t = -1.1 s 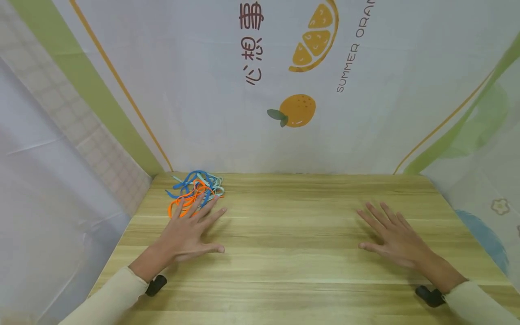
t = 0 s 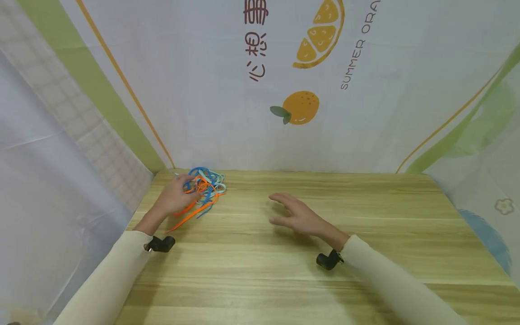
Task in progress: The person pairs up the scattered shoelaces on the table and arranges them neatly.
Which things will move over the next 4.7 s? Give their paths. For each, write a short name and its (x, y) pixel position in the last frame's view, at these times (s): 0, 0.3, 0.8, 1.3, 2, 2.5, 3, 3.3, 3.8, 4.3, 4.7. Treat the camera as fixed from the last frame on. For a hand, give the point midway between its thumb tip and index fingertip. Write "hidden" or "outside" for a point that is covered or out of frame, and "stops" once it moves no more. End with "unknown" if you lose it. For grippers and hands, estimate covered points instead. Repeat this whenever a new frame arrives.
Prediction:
tangled bunch of colored shoelaces: (203, 190) (203, 190) (204, 189) (206, 193) (225, 208) (249, 222) (275, 239) (291, 250) (310, 267) (313, 275) (309, 276)
left hand: (194, 185) (189, 184) (193, 185) (198, 196) (219, 215) (241, 227) (267, 242) (282, 254) (298, 273) (295, 280) (275, 267)
right hand: (266, 207) (248, 200) (226, 192) (224, 195) (234, 200) (252, 218) (283, 235) (298, 245) (317, 261) (326, 272) (329, 265)

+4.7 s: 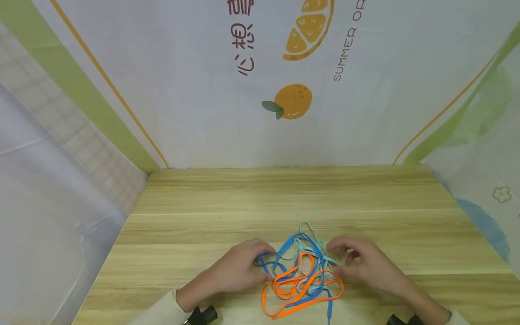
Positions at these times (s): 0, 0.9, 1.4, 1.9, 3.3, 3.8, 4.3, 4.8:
blue shoelace: hidden (307, 241) (307, 241) (302, 244) (279, 209) (292, 194) (305, 186) (311, 182)
left hand: (271, 266) (266, 257) (270, 250) (294, 242) (257, 214) (242, 201) (229, 192) (218, 188)
right hand: (326, 263) (321, 257) (315, 255) (308, 250) (327, 212) (360, 192) (385, 187) (414, 188)

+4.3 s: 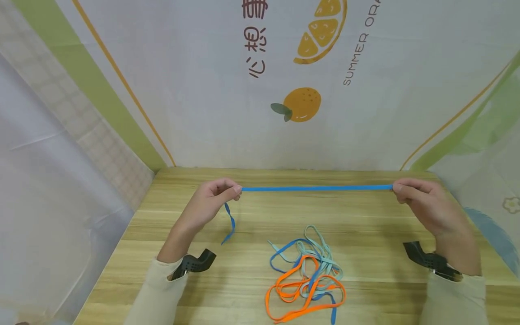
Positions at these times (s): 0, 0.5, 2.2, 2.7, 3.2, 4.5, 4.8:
left hand: (237, 192) (226, 188) (200, 178) (195, 179) (193, 179) (199, 188) (200, 188)
right hand: (393, 192) (422, 194) unknown

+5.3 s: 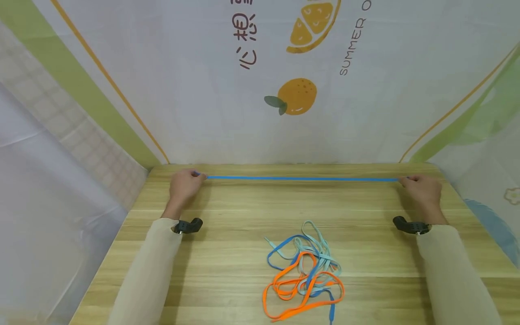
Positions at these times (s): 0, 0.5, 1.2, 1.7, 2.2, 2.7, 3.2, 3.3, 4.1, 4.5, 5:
left hand: (199, 177) (202, 182) (207, 184) (207, 184) (206, 182) (207, 183) (207, 181) (207, 181) (242, 215) (263, 242) (265, 255)
right hand: (402, 180) (390, 182) (383, 184) (382, 183) (382, 183) (380, 182) (382, 181) (383, 180) (352, 210) (321, 247) (314, 262)

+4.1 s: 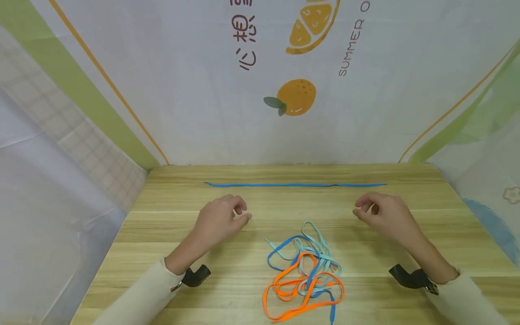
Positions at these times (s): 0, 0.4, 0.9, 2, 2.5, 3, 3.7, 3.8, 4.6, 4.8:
blue shoelace: (314, 266) (314, 266) (313, 261) (300, 243) (304, 243) (303, 239) (301, 232) (301, 231) (300, 220) (301, 219)
left hand: (242, 216) (263, 243) (265, 256) (250, 248) (246, 246) (233, 238) (213, 227) (210, 226) (188, 219) (184, 219)
right hand: (352, 211) (321, 247) (315, 262) (336, 251) (349, 250) (360, 248) (376, 242) (379, 241) (404, 221) (410, 217)

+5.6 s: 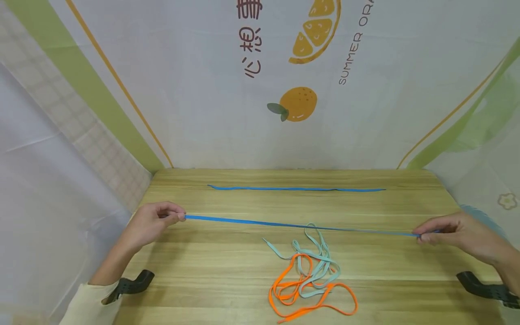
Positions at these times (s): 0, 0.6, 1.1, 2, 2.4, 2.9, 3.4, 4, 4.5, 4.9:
blue shoelace: (301, 227) (301, 221) (302, 212) (300, 196) (298, 193) stops
left hand: (180, 217) (182, 217) (185, 211) (193, 198) (195, 195) (198, 194) (200, 194) (202, 193) (205, 190) (200, 190)
right hand: (418, 236) (420, 227) (418, 217) (400, 199) (395, 196) (389, 196) (383, 195) stops

